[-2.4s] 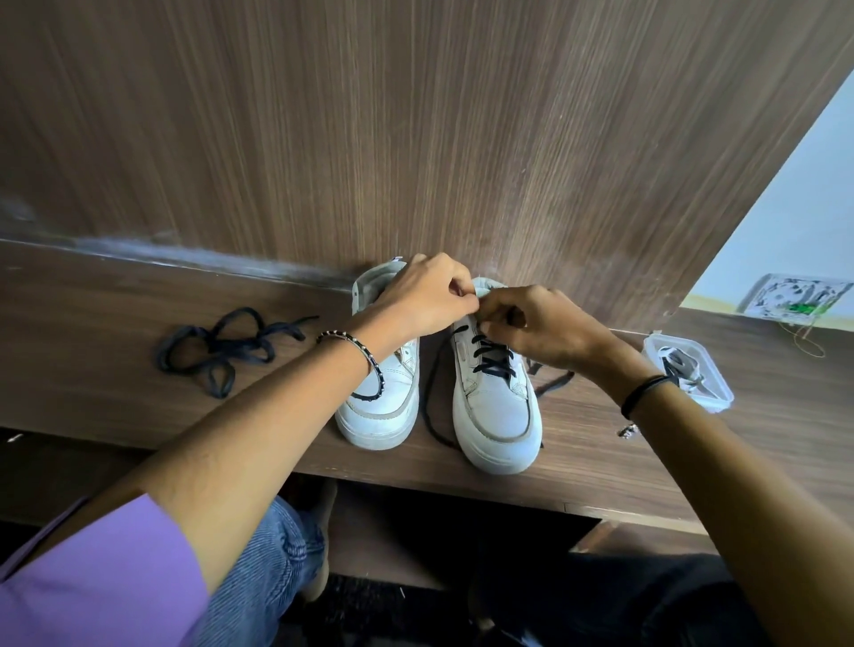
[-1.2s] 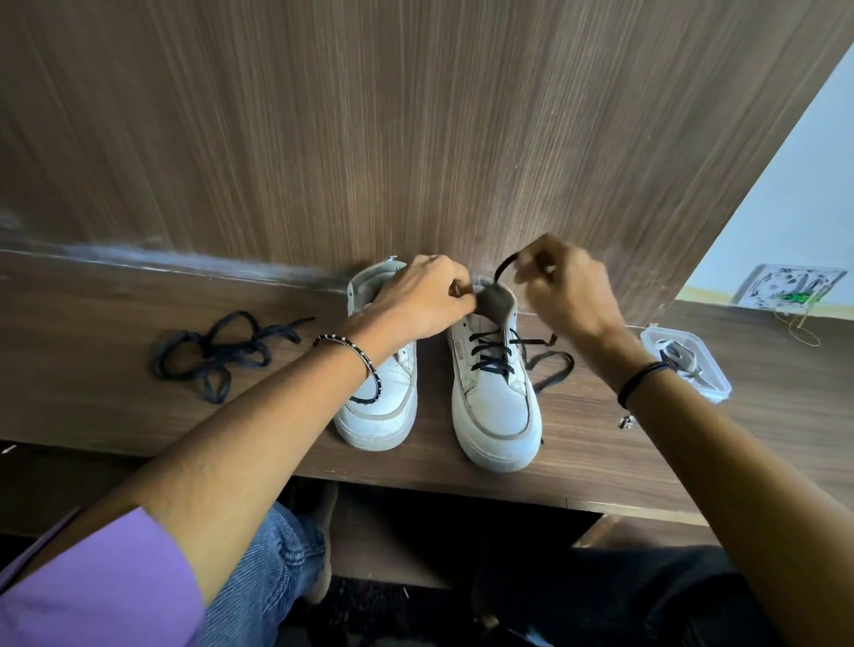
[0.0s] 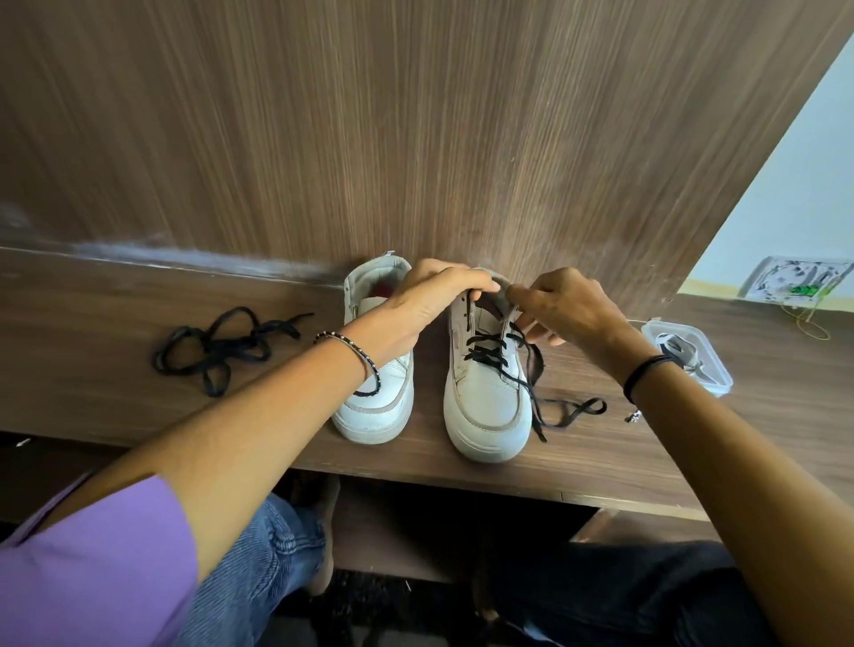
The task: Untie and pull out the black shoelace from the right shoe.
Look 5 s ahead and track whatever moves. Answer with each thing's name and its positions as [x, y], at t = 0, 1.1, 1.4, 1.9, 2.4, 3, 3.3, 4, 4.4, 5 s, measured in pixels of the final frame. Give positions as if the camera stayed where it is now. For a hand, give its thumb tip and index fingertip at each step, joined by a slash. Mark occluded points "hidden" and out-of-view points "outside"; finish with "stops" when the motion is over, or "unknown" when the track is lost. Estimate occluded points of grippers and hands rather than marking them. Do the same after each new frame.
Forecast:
left hand: [500, 285]/[480, 306] [449, 233]/[449, 243] [497, 334]/[494, 330] [425, 195]/[430, 198] [463, 274]/[467, 278] [471, 296]/[458, 307] [470, 302]/[466, 306] [467, 294]/[468, 296] [465, 298]/[463, 296] [480, 300]/[475, 298]
right hand: [508, 284]/[518, 311] [506, 287]/[513, 314] [503, 286]/[511, 314] [506, 286]/[512, 315] [481, 324]/[492, 342] [487, 298]/[490, 290] [567, 233]/[516, 264] [482, 338]/[468, 342] [538, 262]/[519, 259] [517, 283]/[520, 304]

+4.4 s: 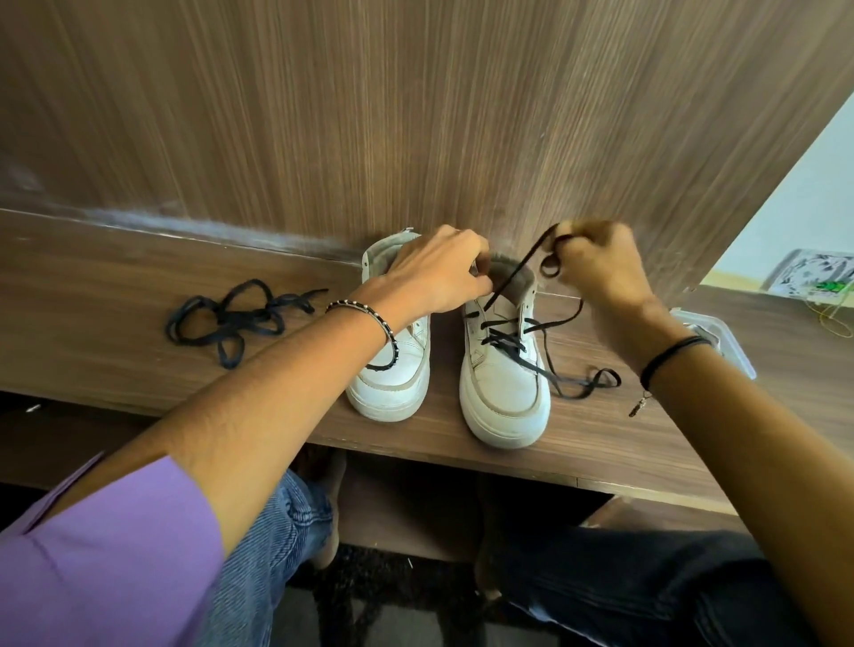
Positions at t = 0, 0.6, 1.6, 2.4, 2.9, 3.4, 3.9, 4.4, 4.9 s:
black shoelace: [515, 336] [524, 342] [530, 347] [524, 340] [525, 342] [521, 330] [536, 338] [525, 332] [517, 339]
left hand: [487, 278]/[484, 276] [502, 281]/[496, 279] [515, 280]/[482, 302] [519, 276]/[503, 288] [515, 292]/[507, 290] [472, 207]/[477, 218] [518, 310]/[504, 308] [501, 225]/[504, 236] [464, 260]/[455, 289]
right hand: [565, 243]/[545, 240] [541, 265]/[543, 286] [512, 267]/[544, 307] [517, 268]/[538, 307] [522, 273]/[538, 308] [526, 269]/[541, 303] [526, 274]/[543, 309] [527, 270]/[541, 305] [509, 294]/[498, 294]

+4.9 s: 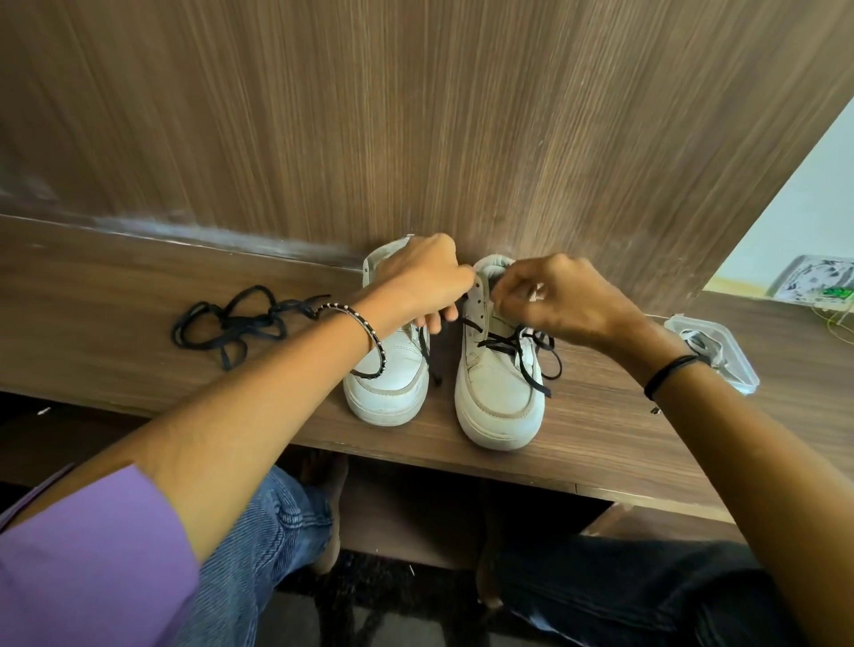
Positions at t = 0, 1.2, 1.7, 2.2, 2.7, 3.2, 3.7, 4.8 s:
black shoelace: [515, 344] [529, 334] [526, 352] [532, 340] [526, 356] [535, 342] [551, 339] [552, 376]
left hand: [462, 266]/[454, 294] [482, 280]/[467, 281] [481, 278]/[472, 274] [482, 283]/[470, 282] [482, 284]/[472, 282] [483, 283]/[465, 282] [515, 333]/[510, 329] [515, 329]/[515, 322]
right hand: [507, 300]/[496, 299] [588, 232]/[536, 243] [502, 331]/[486, 326] [589, 252]/[585, 240] [493, 331]/[485, 334] [570, 245]/[553, 256] [582, 230]/[576, 278] [513, 285]/[540, 317]

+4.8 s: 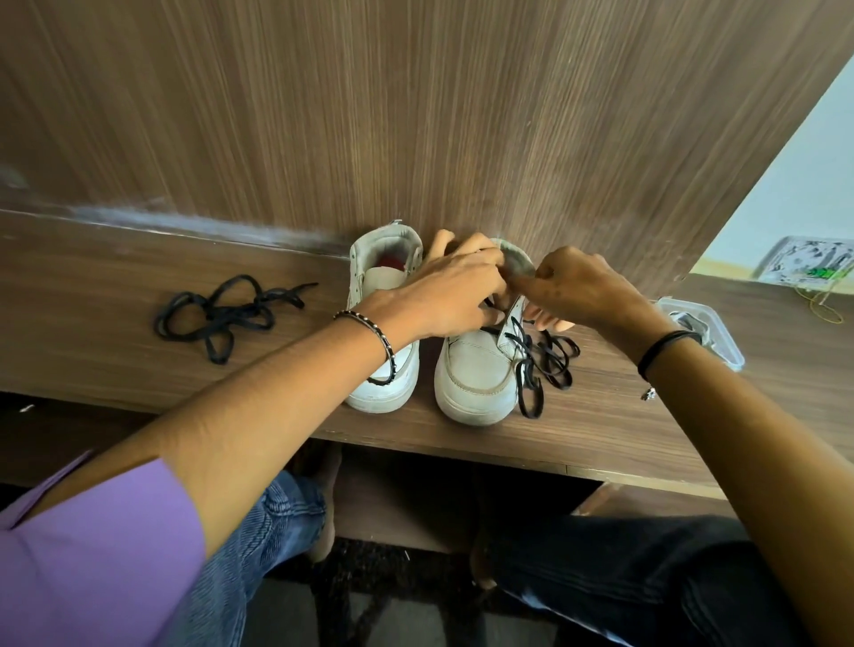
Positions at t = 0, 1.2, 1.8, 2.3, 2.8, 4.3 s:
black shoelace: [542, 360] [536, 354] [541, 355] [536, 349] [536, 349] [519, 349]
left hand: [505, 314]/[505, 307] [496, 235]/[499, 246] [498, 320]/[495, 326] [479, 215]/[492, 218] [471, 261]/[460, 284] [473, 277]/[455, 273]
right hand: [502, 269]/[529, 302] [504, 272]/[525, 303] [503, 270]/[527, 303] [503, 270]/[524, 303] [502, 281]/[537, 283] [465, 304]/[506, 300]

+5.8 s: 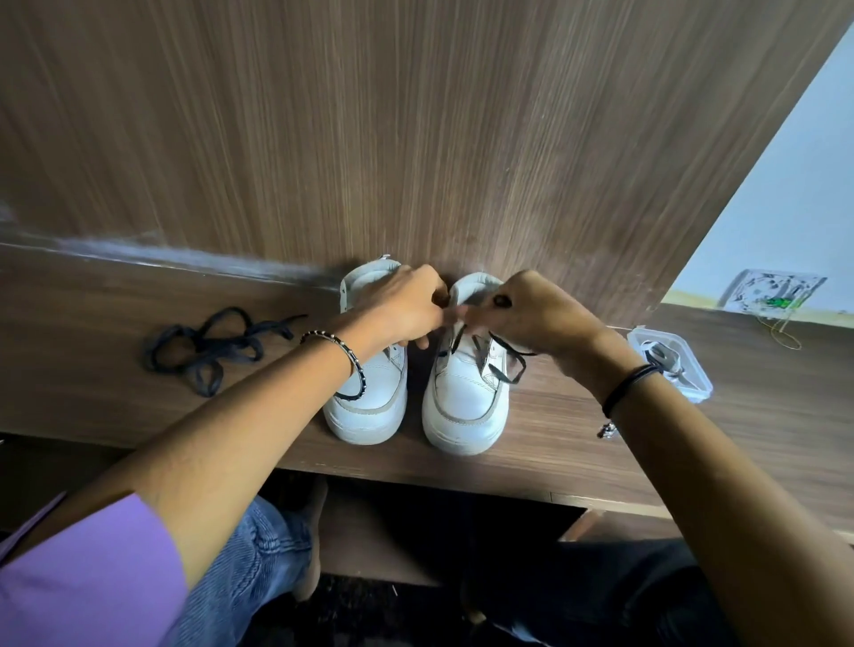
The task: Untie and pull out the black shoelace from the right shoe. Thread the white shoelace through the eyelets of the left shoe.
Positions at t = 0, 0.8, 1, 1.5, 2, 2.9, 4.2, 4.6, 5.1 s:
black shoelace: [507, 355] [519, 330] [494, 358] [469, 357] [452, 305] [238, 300] [288, 323] [547, 316] outside
black shoelace: [212, 348] [212, 348] [212, 348] [212, 348] [212, 348] [196, 349] [289, 355] [541, 306] outside
left hand: [458, 307]/[447, 318] [458, 307]/[438, 314] [467, 308]/[443, 320] [462, 308]/[438, 324] [420, 314]/[433, 324] [210, 287]/[230, 288] [278, 308]/[282, 308] [543, 260]/[513, 276] outside
right hand: [457, 306]/[471, 332] [486, 259]/[507, 286] [471, 323]/[505, 325] [478, 346]/[489, 357] [464, 288]/[470, 312] [217, 256]/[239, 284] [258, 335]/[266, 307] [515, 301]/[508, 290] [848, 457]/[841, 461]

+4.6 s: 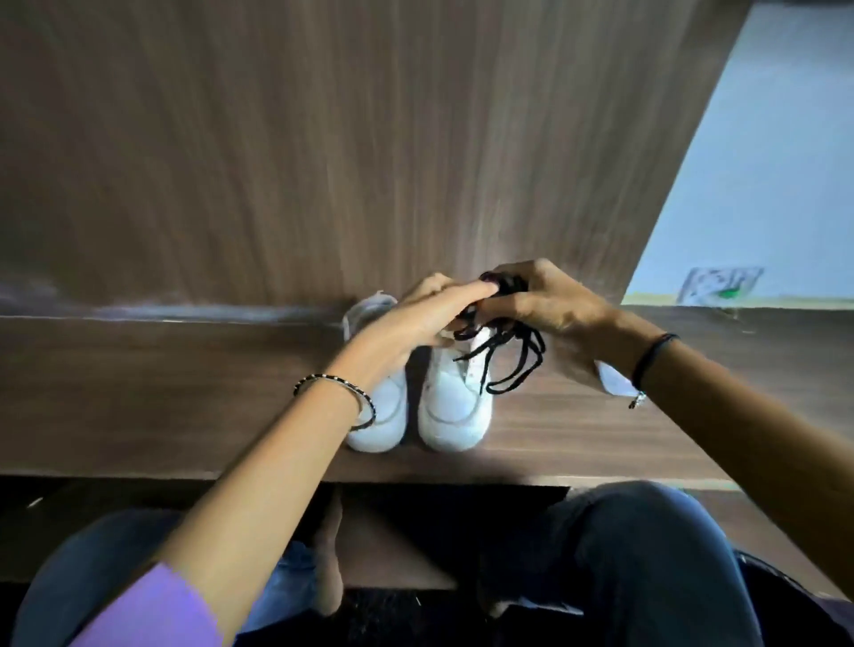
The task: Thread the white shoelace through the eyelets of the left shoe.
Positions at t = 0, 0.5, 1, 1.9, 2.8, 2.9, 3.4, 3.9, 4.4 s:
black shoelace: [504, 327] [809, 443] [833, 629] hidden hidden hidden hidden hidden hidden
black shoelace: [499, 320] [800, 434] [825, 629] hidden hidden hidden hidden hidden hidden
left hand: [496, 284]/[477, 298] [805, 397]/[795, 436] [809, 525]/[788, 524] [718, 422]/[714, 440] [430, 305]/[426, 319] [412, 310]/[412, 314] [406, 313]/[390, 324] [444, 323]/[419, 333] [443, 323]/[423, 338]
right hand: [480, 318]/[474, 310] [766, 413]/[765, 418] [831, 569]/[826, 570] [718, 443]/[710, 446] [471, 312]/[459, 320] [467, 313]/[453, 319] [461, 322]/[425, 295] [451, 331]/[419, 294] [452, 331]/[418, 294]

